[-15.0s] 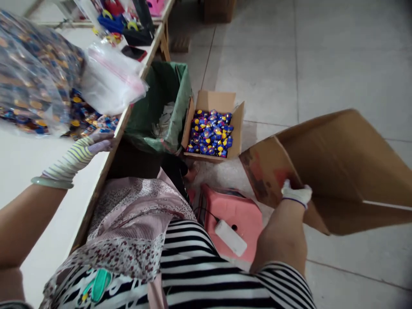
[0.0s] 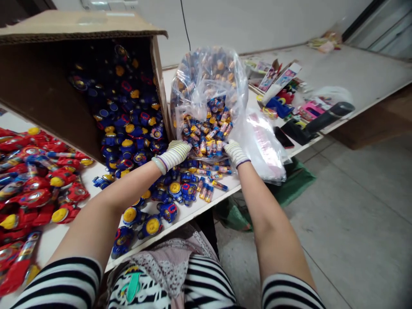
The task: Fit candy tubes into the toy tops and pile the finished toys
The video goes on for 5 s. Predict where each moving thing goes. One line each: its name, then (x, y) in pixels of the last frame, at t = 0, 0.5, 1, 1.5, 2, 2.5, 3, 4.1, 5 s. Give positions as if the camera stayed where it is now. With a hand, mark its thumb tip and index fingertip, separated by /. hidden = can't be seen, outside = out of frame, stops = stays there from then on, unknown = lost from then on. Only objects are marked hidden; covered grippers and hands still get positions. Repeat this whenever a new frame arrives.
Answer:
clear plastic bag of candy tubes: (209, 103) (208, 98) (207, 95) (198, 104) stops
blue and yellow toy top: hidden hidden hidden hidden (83, 232) (76, 232) (75, 220) (56, 234) (53, 243)
candy tube with yellow cap: hidden hidden hidden hidden hidden (133, 206) (122, 211) (118, 216) (116, 227)
left hand: (189, 153)/(188, 148) (184, 139)/(185, 139) (180, 135)/(185, 131) (177, 146)/(183, 141) (70, 201)/(74, 191) (92, 230)/(92, 219) (93, 205)/(103, 195) (87, 215)/(86, 209) (92, 224)/(87, 211)

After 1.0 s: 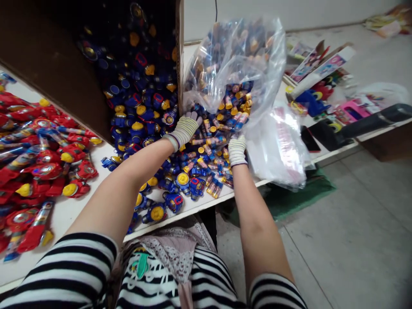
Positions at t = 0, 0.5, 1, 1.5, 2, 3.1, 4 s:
clear plastic bag of candy tubes: (233, 79) (219, 89) stops
blue and yellow toy top: hidden hidden (91, 212) (85, 211) (82, 203) (63, 217) (60, 226)
candy tube with yellow cap: hidden hidden hidden (140, 194) (129, 198) (124, 202) (122, 214)
left hand: (194, 124)/(199, 120) (189, 136)/(197, 131) (78, 182)/(83, 171) (99, 210)/(100, 200) (100, 190)/(110, 180) (93, 199)/(93, 192) (98, 210)/(94, 195)
right hand: (232, 130)/(230, 126) (230, 153)/(229, 144) (209, 166)/(214, 149) (138, 195)/(146, 184) (133, 208)/(134, 192) (123, 212)/(130, 197) (113, 212)/(123, 221)

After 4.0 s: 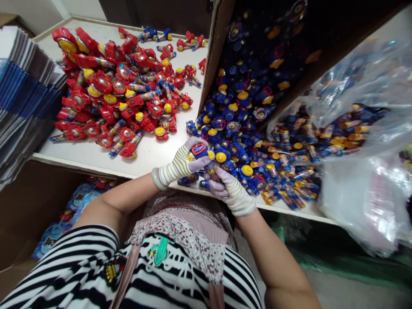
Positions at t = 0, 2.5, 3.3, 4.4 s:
blue and yellow toy top: (198, 151) (193, 142) (192, 166) (142, 62)
left hand: (213, 157)/(205, 145) (192, 144)/(196, 133) (206, 172)/(204, 157) (164, 64)/(151, 48)
right hand: (213, 165)/(204, 178) (247, 166)/(245, 155) unknown

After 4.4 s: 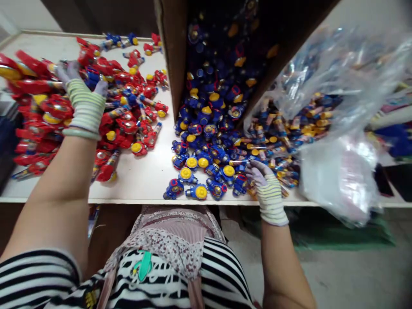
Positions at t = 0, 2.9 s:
blue and yellow toy top: (92, 80) (98, 91)
right hand: (252, 167)/(249, 161) (261, 165)/(262, 157)

